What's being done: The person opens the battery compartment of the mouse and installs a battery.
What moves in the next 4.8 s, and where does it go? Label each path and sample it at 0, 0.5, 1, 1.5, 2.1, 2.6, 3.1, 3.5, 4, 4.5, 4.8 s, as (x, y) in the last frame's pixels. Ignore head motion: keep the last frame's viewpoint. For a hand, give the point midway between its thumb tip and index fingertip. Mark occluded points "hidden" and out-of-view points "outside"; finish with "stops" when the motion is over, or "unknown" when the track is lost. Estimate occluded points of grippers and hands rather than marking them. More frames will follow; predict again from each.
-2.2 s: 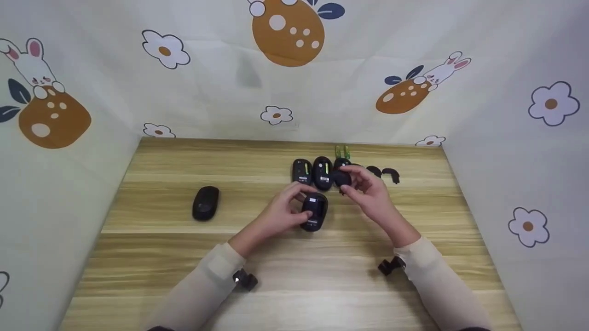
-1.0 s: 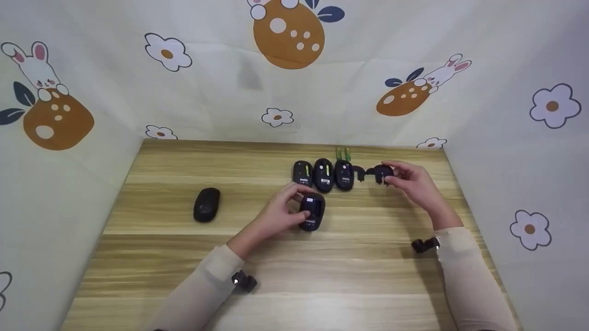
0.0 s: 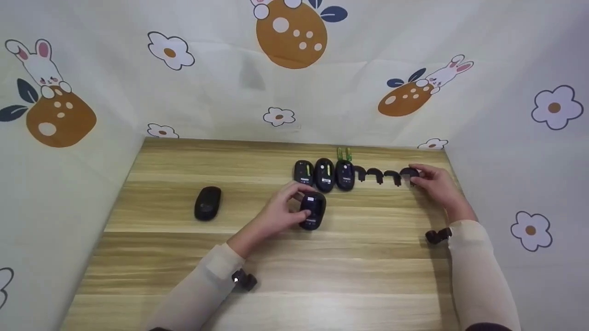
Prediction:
right hand: (407, 175) (408, 177) (410, 178) (410, 173) (385, 158) (357, 151) (348, 152) (343, 153) (341, 155) (345, 154) (351, 150)

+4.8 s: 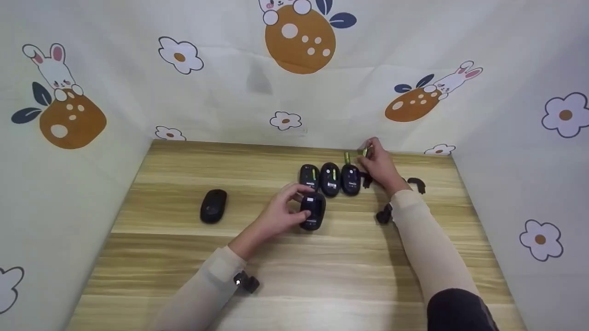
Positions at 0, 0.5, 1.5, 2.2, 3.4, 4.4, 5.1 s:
green battery: (364, 153) (375, 149) (358, 163) (339, 182) (326, 196) hidden hidden
right hand: (357, 155) (365, 152) (350, 167) (332, 188) (320, 202) stops

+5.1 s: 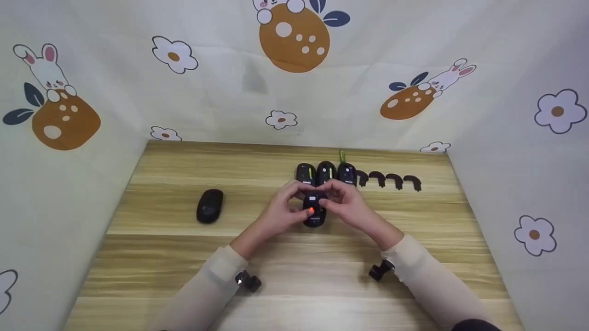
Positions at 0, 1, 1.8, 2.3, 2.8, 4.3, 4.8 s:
black wireless mouse with white label: (314, 208) (312, 206) (312, 203) (311, 200) (307, 201) (288, 185) (285, 179)
green battery: hidden (318, 199) (317, 196) (317, 194) (312, 194) (293, 179) (289, 172)
left hand: (310, 204) (306, 198) (306, 196) (305, 202) (301, 204) (283, 189) (280, 182)
right hand: (315, 200) (309, 205) (311, 206) (310, 204) (306, 203) (288, 187) (283, 182)

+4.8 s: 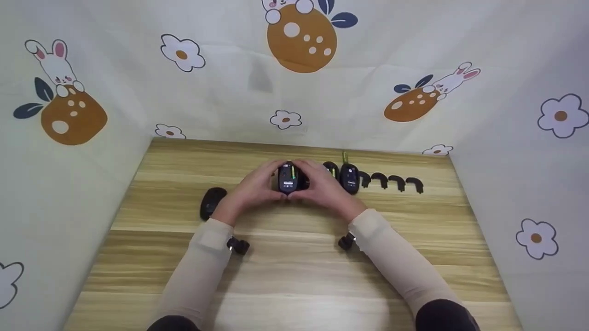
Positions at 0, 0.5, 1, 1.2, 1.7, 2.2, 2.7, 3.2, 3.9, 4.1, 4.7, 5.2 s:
left hand: (283, 181) (284, 181) (285, 183) (285, 184) (283, 183) (277, 183) (258, 182) (232, 186) (209, 199) (206, 201) (209, 206) (212, 206)
right hand: (286, 181) (285, 180) (284, 183) (284, 183) (284, 184) (283, 183) (271, 189) (248, 202) (228, 202) (222, 203) (210, 208) (214, 207)

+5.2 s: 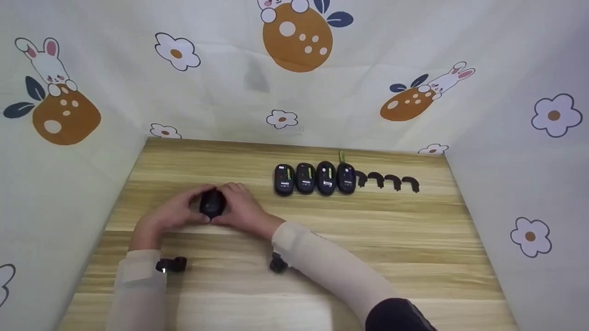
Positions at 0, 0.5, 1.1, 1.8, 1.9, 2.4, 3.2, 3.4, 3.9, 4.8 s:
black wireless mouse: (213, 203) (218, 200) (231, 197) (258, 198) (263, 198) (279, 198) (302, 196) (306, 195) (308, 195) (311, 195)
left hand: (207, 206) (213, 203) (228, 198) (255, 200) (258, 200) (274, 200) (299, 199) (302, 199) (304, 198) (309, 197)
right hand: (210, 207) (216, 205) (230, 200) (258, 202) (262, 201) (279, 202) (302, 200) (306, 199) (309, 200) (312, 201)

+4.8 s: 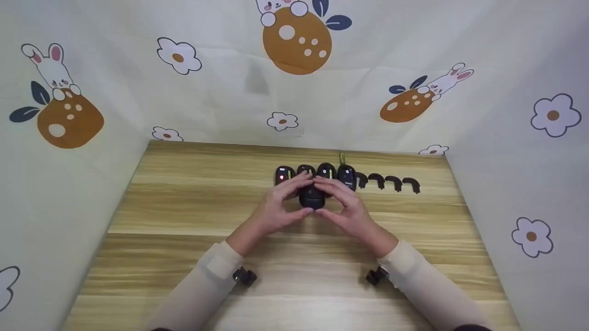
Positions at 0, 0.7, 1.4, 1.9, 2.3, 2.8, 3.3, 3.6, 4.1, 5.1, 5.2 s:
black wireless mouse: (312, 196) (313, 195) (313, 197) (311, 203) (313, 205) stops
right hand: (312, 202) (314, 196) (316, 196) (313, 194) (314, 192) (312, 195) (312, 198) (312, 199) (312, 199) (317, 190) (319, 188)

